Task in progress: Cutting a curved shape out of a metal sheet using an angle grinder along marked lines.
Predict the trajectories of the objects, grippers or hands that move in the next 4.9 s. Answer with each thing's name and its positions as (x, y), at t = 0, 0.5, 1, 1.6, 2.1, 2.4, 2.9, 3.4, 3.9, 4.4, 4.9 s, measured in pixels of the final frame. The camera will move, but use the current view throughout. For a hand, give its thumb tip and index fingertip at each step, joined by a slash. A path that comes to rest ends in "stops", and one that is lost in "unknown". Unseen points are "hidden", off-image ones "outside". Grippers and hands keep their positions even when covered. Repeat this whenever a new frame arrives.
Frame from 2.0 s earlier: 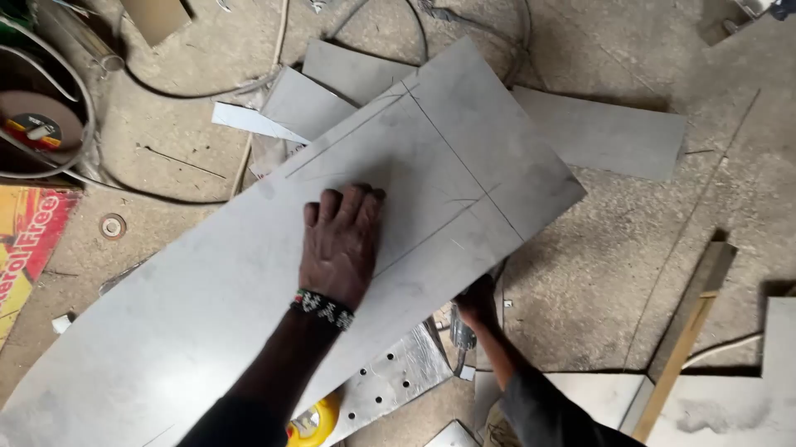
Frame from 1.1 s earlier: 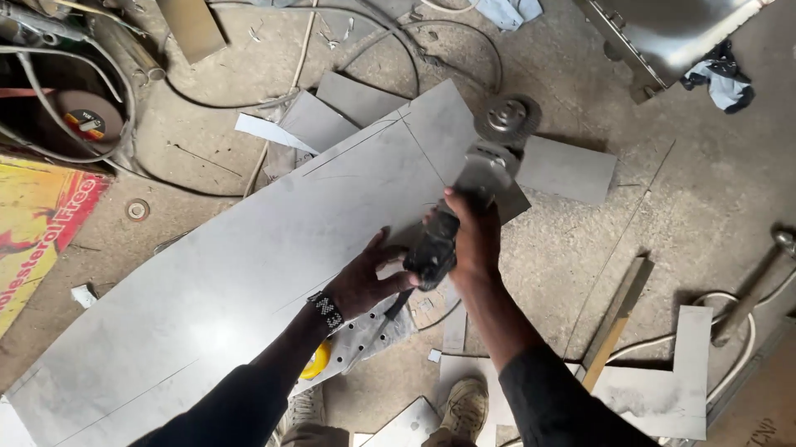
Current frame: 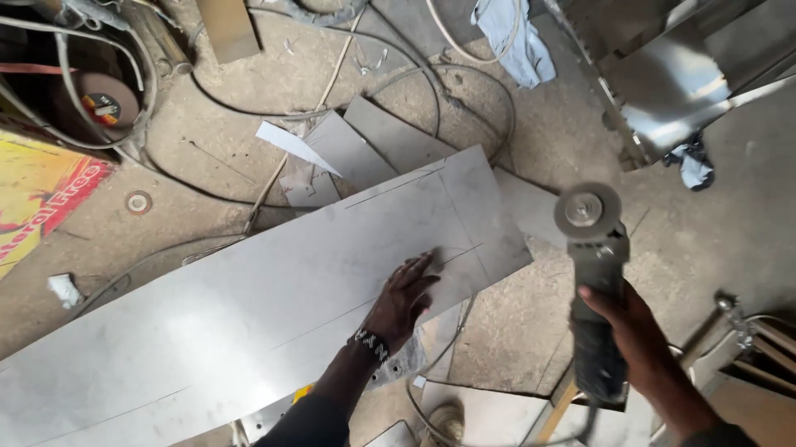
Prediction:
angle grinder: (598, 298) (602, 325) (600, 336) (593, 334) (586, 325) (579, 319) (574, 313) (577, 317) (571, 316) (569, 317) (567, 308)
long marked metal sheet: (243, 320) (259, 315) (263, 305) stops
left hand: (428, 299)/(440, 279) (442, 292)/(394, 233) (433, 281)/(403, 237) (433, 280)/(402, 239) (431, 279)/(401, 239) (431, 280)/(400, 238) stops
right hand: (583, 291)/(588, 292) (582, 328)/(579, 269) (583, 345)/(570, 284) (574, 343)/(565, 289) (567, 332)/(560, 287) (560, 326)/(559, 273) (552, 317)/(551, 266) (558, 324)/(551, 279) (553, 324)/(548, 279) (552, 326)/(546, 277) (548, 318)/(551, 258)

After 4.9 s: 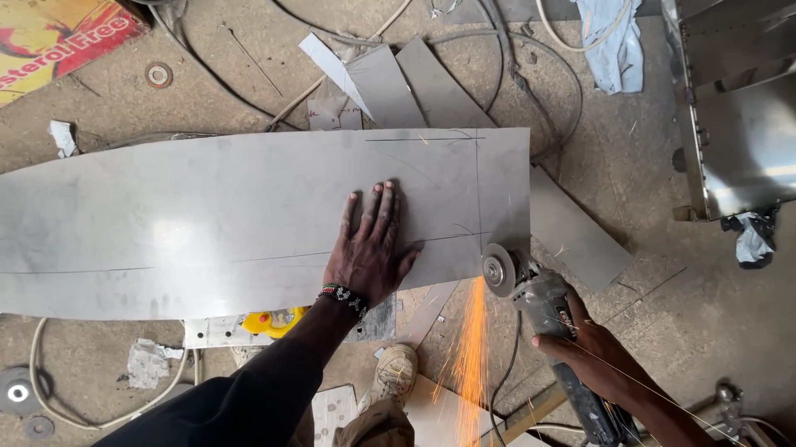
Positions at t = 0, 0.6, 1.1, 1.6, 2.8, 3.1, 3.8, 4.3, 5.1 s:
angle grinder: (560, 339) (558, 333) (557, 333) (559, 338) (554, 325) (555, 326) (553, 313) (551, 302) (551, 305)
right hand: (534, 341)/(561, 279) (531, 330)/(565, 273) (529, 330)/(539, 273) (530, 335)/(546, 289) (530, 320)/(550, 268) (529, 322)/(551, 271) (527, 308)/(545, 261) (524, 298)/(548, 256) (526, 300)/(544, 256)

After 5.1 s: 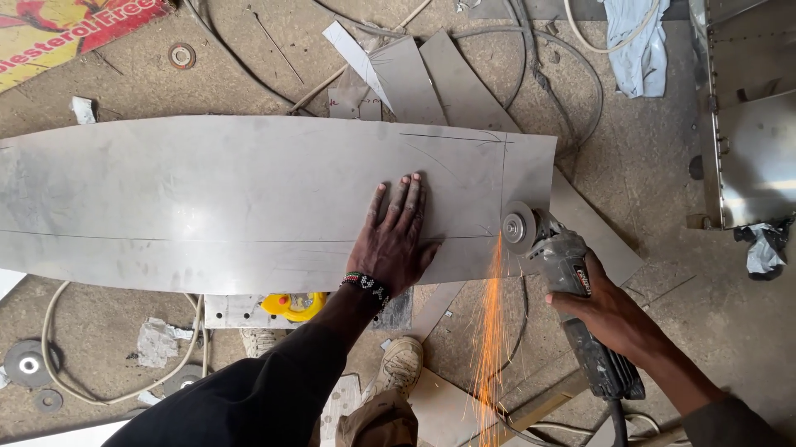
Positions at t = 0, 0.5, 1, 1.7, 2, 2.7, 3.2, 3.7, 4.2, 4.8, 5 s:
angle grinder: (573, 300) (570, 302) (573, 288) (573, 288) (568, 305) (566, 292) (569, 286) (566, 269) (566, 283) (569, 267) (570, 260)
right hand: (550, 294)/(566, 252) (546, 296)/(566, 247) (547, 280)/(570, 233) (547, 282)/(579, 232) (543, 299)/(562, 254) (543, 287)/(562, 246) (544, 279)/(573, 230) (543, 263)/(563, 218) (542, 278)/(562, 237) (543, 262)/(580, 217) (542, 255)/(569, 209)

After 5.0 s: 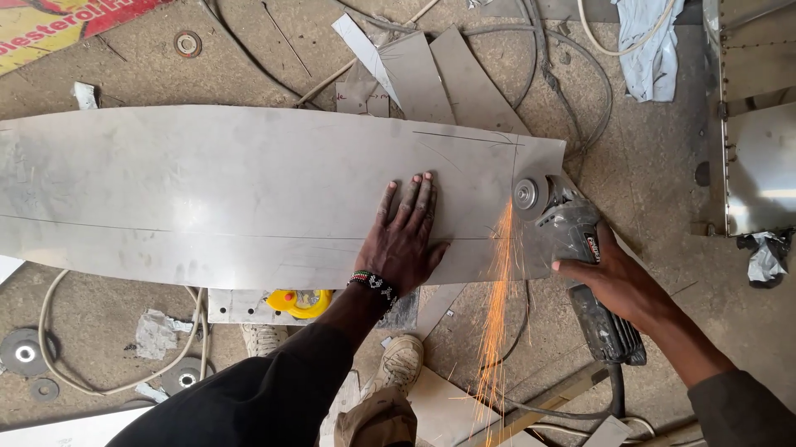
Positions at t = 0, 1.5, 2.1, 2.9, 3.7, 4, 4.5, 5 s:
angle grinder: (583, 266) (582, 256) (581, 245) (580, 226) (577, 209) (578, 205) (578, 252) (573, 263)
right hand: (557, 260)/(583, 214) (555, 253)/(583, 206) (553, 240)/(585, 195) (553, 220)/(592, 177) (554, 206)/(578, 164) (554, 202)/(600, 161) (550, 254)/(580, 207) (548, 259)/(582, 213)

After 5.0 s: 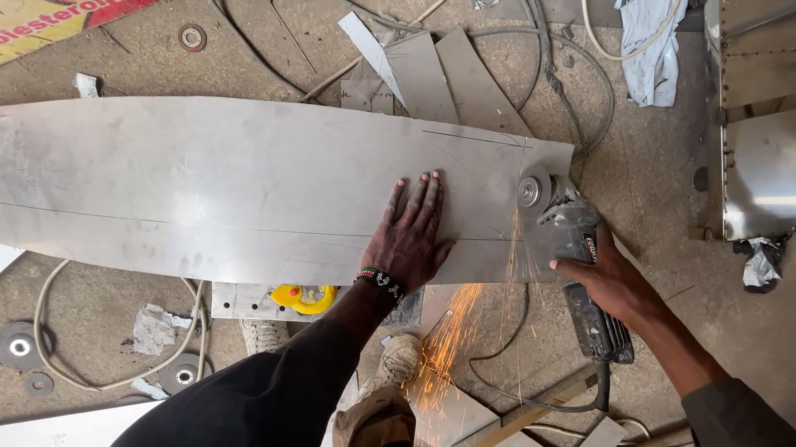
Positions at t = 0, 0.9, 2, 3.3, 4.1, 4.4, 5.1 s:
angle grinder: (580, 263) (581, 243) (578, 233) (585, 223) (607, 359) (590, 427) outside
long marked metal sheet: (261, 192) (261, 192) (261, 192) (261, 192) (240, 189) (257, 192) (417, 221)
left hand: (453, 242)/(443, 184) (453, 240)/(442, 183) (451, 241)/(441, 184) (452, 242)/(441, 183) (455, 212)/(455, 145) (449, 183)/(420, 103) (656, 188)/(629, 86)
right hand: (556, 258)/(588, 214) (556, 237)/(593, 197) (552, 228)/(580, 194) (563, 218)/(588, 179) (594, 352)/(602, 319) (584, 430)/(594, 395) outside

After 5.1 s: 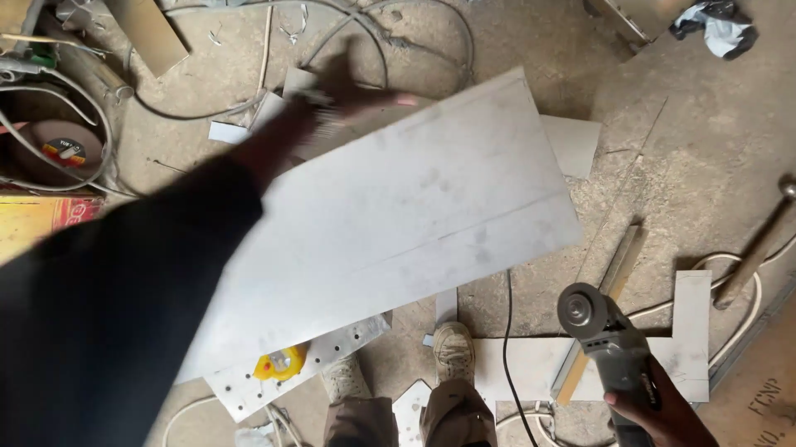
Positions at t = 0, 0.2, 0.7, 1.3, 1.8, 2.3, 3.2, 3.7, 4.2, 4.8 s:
angle grinder: (621, 372) (632, 382) (629, 383) (636, 342) (675, 309) (659, 324) (536, 343) (619, 388) (628, 398) (625, 399)
long marked metal sheet: (292, 255) (263, 276) (262, 264) (178, 292) (258, 171) (257, 198) (240, 199) (277, 215) (309, 234) (317, 241)
left hand: (416, 101)/(358, 35) (248, 234)/(241, 196) (165, 227)/(154, 259) (55, 147)/(25, 224) (130, 176)/(144, 162) (157, 224)/(186, 234) (381, 404)/(388, 403) (421, 389)/(435, 415) (422, 399)/(442, 400) (419, 396)/(438, 412)
right hand: (604, 398)/(615, 353) (650, 404)/(662, 366) (668, 404)/(676, 372) (623, 363)/(628, 329) (671, 329)/(669, 290) (658, 361)/(661, 307) (517, 346)/(525, 292) (611, 419)/(592, 315) (636, 437)/(608, 338) (633, 437)/(604, 342)

